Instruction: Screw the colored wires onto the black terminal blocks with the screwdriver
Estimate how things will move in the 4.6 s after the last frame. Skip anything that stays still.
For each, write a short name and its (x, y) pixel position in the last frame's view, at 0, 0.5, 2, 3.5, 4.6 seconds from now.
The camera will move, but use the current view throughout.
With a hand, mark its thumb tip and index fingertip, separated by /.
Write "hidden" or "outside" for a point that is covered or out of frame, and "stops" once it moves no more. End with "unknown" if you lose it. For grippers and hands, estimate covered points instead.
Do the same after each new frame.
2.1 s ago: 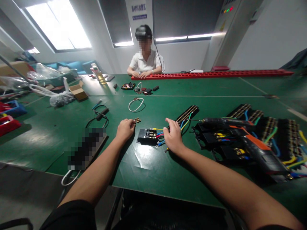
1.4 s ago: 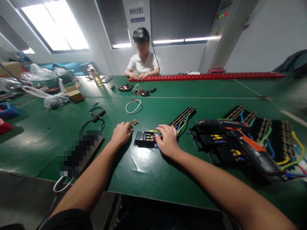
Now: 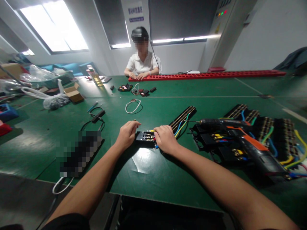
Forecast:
left hand: (137, 125)/(141, 126) (137, 125)/(141, 125) (138, 126)/(142, 125) (141, 129)/(144, 126) (143, 130)/(146, 129)

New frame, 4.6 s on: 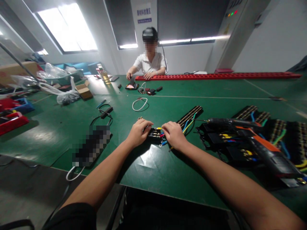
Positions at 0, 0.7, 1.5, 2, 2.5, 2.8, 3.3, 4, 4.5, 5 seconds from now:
left hand: (150, 127)/(153, 126) (154, 128)/(155, 126) (155, 128)/(156, 129) (155, 129)/(157, 130) (155, 130)/(157, 130) (155, 130)/(157, 130) (152, 138)/(154, 127) (153, 140)/(155, 130) (152, 139)/(156, 132) (152, 140)/(156, 132)

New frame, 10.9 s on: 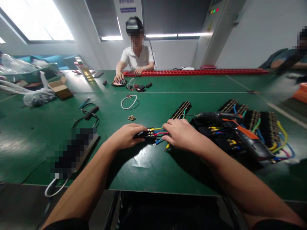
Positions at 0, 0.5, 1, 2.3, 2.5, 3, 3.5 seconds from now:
black and orange cordless screwdriver: (236, 128) (236, 128) (237, 127) (251, 121) (260, 114) (263, 112) (210, 104)
right hand: (164, 138)/(166, 132) (226, 130)/(236, 130) (226, 129)/(233, 133) (246, 121)/(238, 125) (255, 120)/(242, 114) (260, 94)/(227, 105) (193, 96)/(185, 109)

